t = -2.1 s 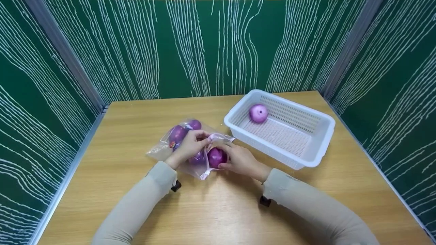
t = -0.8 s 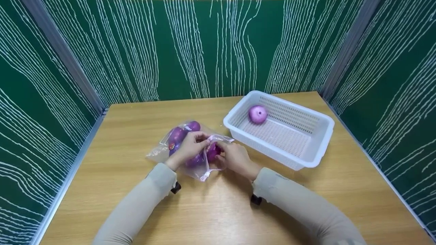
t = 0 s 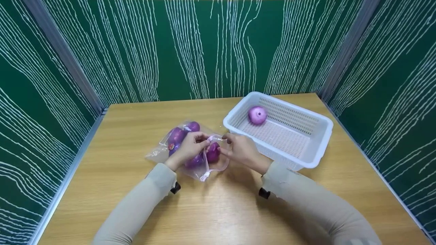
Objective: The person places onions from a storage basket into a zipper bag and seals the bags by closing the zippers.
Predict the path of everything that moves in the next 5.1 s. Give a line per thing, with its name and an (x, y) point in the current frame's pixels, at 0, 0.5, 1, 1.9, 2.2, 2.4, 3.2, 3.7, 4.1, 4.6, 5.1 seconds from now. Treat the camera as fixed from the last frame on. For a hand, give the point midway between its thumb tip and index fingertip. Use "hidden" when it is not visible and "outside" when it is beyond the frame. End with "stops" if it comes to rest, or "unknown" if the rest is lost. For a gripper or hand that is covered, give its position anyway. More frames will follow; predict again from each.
right hand: (229, 143) (234, 132) (239, 123) (252, 110) (256, 106) (260, 103) (265, 102) (262, 110) (263, 116) stops

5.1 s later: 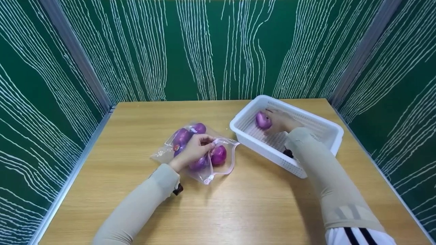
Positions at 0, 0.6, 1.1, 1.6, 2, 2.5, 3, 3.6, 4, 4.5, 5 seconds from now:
light purple onion: (264, 120) (265, 126) (266, 132) (267, 125) (270, 122) (270, 122) (267, 123) (260, 129) (252, 135) (240, 146) (233, 158)
right hand: (271, 120) (271, 120) (272, 128) (274, 120) (275, 117) (275, 117) (274, 118) (266, 125) (259, 131) (247, 142) (239, 153)

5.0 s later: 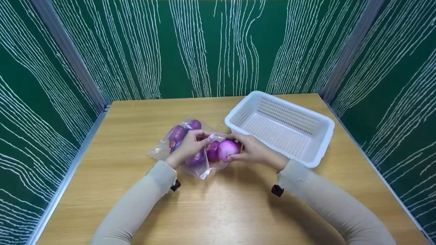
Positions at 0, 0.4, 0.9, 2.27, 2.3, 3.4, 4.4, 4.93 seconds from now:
dark magenta onion: (213, 151) (213, 151) (213, 151) (213, 151) (213, 151) (213, 151) (202, 145) (199, 140)
light purple onion: (228, 151) (223, 156) (218, 156) (212, 158) (212, 158) (213, 159) (206, 158) (200, 151)
left hand: (220, 137) (220, 137) (220, 135) (219, 134) (219, 134) (215, 132) (210, 126) (205, 121)
right hand: (235, 147) (230, 152) (224, 153) (223, 156) (223, 157) (235, 138) (229, 136) (230, 127)

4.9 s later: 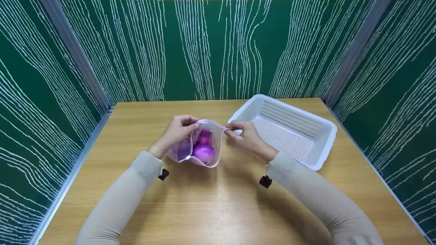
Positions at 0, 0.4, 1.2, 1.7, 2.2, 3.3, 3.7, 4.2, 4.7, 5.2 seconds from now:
clear zipper bag with pink seal: (195, 144) (197, 140) (201, 132) (205, 130) (205, 129) (207, 133) stops
dark magenta onion: (204, 141) (204, 139) (211, 132) (212, 131) (213, 130) (217, 135) stops
light purple onion: (204, 153) (203, 148) (201, 135) (202, 128) (199, 121) (204, 128) stops
left hand: (208, 123) (202, 121) (189, 120) (189, 125) (183, 118) (180, 111) (179, 106) stops
right hand: (233, 130) (234, 123) (236, 111) (239, 107) (244, 105) (253, 111) (254, 109) (249, 104) (224, 100) (204, 103)

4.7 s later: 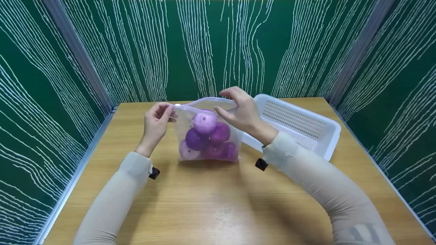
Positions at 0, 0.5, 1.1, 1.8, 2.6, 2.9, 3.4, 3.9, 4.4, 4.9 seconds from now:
right hand: (226, 100) (206, 103) (188, 103) (186, 104) (186, 108) (185, 108) (185, 109) (187, 109) (193, 108) (200, 108)

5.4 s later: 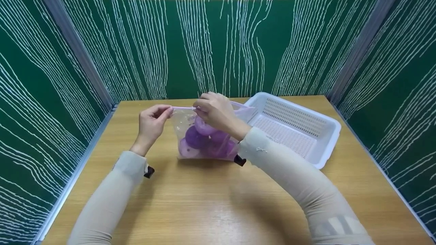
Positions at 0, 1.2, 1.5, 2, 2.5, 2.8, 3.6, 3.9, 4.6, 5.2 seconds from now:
left hand: (181, 108) (178, 107) (178, 107) (176, 107) (177, 106) (177, 107) (177, 107) (177, 107) (178, 109) (192, 129)
right hand: (202, 106) (215, 106) (218, 106) (224, 105) (232, 105) (237, 105) (248, 104) (252, 104) (251, 104) (246, 117)

